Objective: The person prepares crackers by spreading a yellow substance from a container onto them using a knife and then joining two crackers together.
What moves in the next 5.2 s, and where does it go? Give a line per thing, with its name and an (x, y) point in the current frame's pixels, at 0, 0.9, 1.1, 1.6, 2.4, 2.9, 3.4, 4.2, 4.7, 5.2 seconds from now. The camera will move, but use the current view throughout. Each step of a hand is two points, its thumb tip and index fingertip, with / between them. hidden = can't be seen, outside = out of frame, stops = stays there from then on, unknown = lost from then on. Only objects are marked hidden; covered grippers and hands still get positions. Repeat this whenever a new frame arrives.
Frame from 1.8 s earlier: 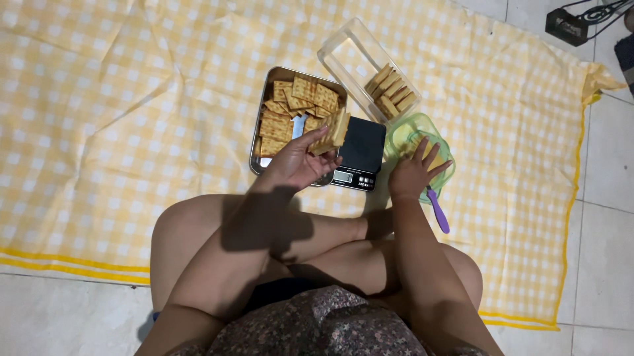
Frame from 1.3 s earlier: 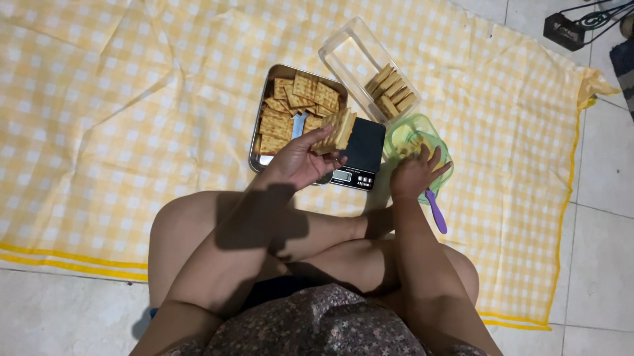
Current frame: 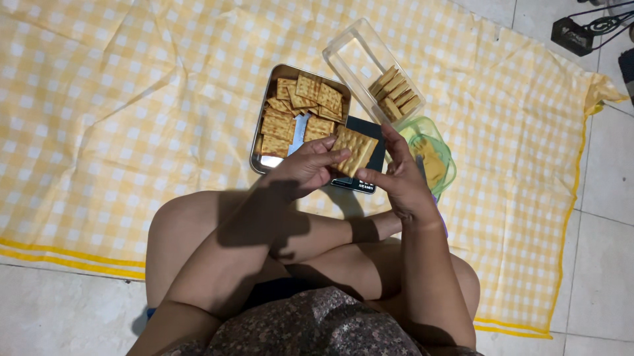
cracker sandwich with yellow filling: (353, 152) (353, 153) (358, 154) (358, 158) (312, 127) (306, 122) (303, 121) (299, 126) (327, 141) (324, 139)
left hand: (350, 149)/(350, 145) (350, 159)/(355, 136) (357, 169)/(355, 144) (356, 170)/(356, 149) (310, 124)/(301, 126) (305, 119)/(296, 122) (305, 119)/(295, 122) (297, 124)/(288, 129) (327, 140)/(317, 140) (322, 138)/(313, 137)
right hand: (354, 175)/(385, 124) (380, 154)/(394, 126) (365, 173)/(395, 133) (368, 170)/(411, 130) (360, 169)/(364, 159) (339, 171)/(340, 160) (315, 166)/(317, 160) (332, 173)/(334, 173) (334, 175)/(344, 172) (329, 177)/(342, 167)

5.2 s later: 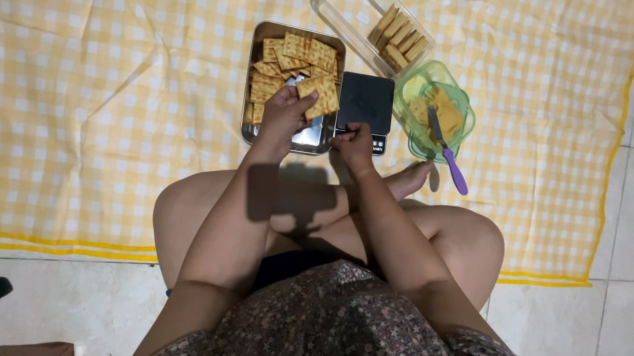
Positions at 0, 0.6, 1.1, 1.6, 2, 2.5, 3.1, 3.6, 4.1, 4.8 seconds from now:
cracker sandwich with yellow filling: (318, 97) (338, 101) (364, 115) (360, 112) (360, 113) (354, 115) (358, 117) (353, 109) (350, 104) (349, 126)
left hand: (315, 96)/(307, 97) (335, 104)/(326, 97) (354, 129)/(350, 106) (350, 124)/(349, 101) (349, 125)/(349, 104) (346, 128)/(342, 79) (346, 128)/(347, 104) (343, 122)/(344, 100) (342, 103)/(352, 99) (344, 118)/(340, 125)
right hand: (333, 140)/(347, 127) (376, 115)/(375, 94) (361, 132)/(391, 75) (359, 123)/(404, 64) (356, 125)/(401, 69) (355, 126)/(399, 78) (359, 129)/(407, 68) (357, 125)/(414, 67) (374, 119)/(396, 76) (357, 117)/(369, 115)

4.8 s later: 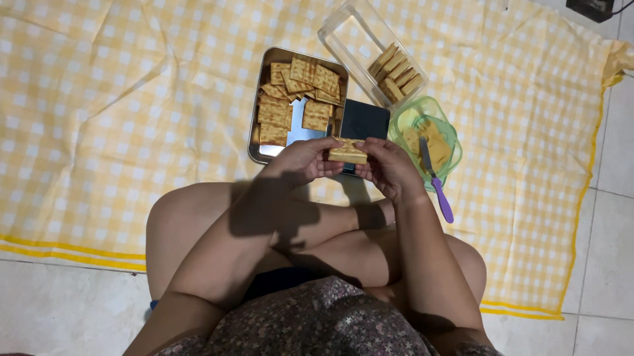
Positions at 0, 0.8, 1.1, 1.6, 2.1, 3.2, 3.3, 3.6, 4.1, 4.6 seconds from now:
cracker sandwich with yellow filling: (348, 151) (373, 129) (362, 129) (329, 132) (328, 134) (348, 140) (349, 141) (328, 129) (316, 122) (316, 124)
left hand: (344, 144)/(339, 149) (320, 134)/(311, 132) (335, 142)/(322, 136) (325, 132)/(317, 134) (325, 135)/(316, 138) (346, 145)/(340, 140) (347, 146)/(342, 140) (326, 130)/(315, 130) (310, 123)/(303, 128) (312, 124)/(306, 128)
right hand: (356, 144)/(367, 143) (380, 131)/(407, 107) (366, 132)/(390, 112) (387, 181)/(380, 173) (373, 183)/(380, 173) (352, 151)/(364, 123) (354, 153)/(366, 123) (383, 182)/(383, 168) (349, 186)/(344, 173) (385, 189)/(370, 186)

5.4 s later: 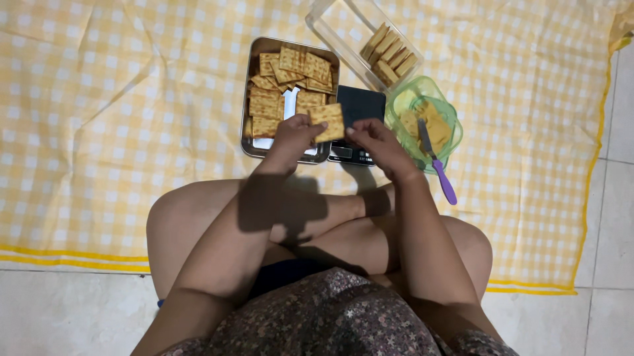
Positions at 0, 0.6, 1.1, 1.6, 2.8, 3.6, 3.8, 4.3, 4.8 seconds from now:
cracker sandwich with yellow filling: (327, 123) (370, 106) (362, 114) (362, 116) (339, 111) (325, 123) (325, 123) (330, 126) (334, 129)
right hand: (346, 130)/(353, 125) (373, 112)/(392, 91) (356, 126)/(381, 95) (431, 101)/(437, 99) (345, 114)/(367, 93) (404, 131)/(410, 128) (403, 128)/(409, 126) (418, 118)/(421, 117) (399, 128)/(406, 125)

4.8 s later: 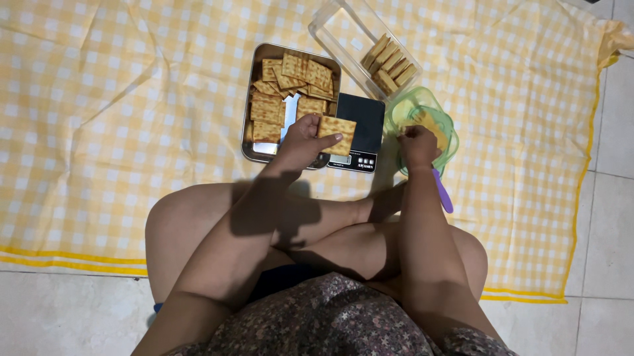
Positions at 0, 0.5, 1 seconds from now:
left hand: (336, 135)/(326, 123) (346, 142)/(339, 123) (338, 120)/(339, 118)
right hand: (399, 136)/(405, 133) (406, 133)/(411, 129) (413, 124)/(414, 131)

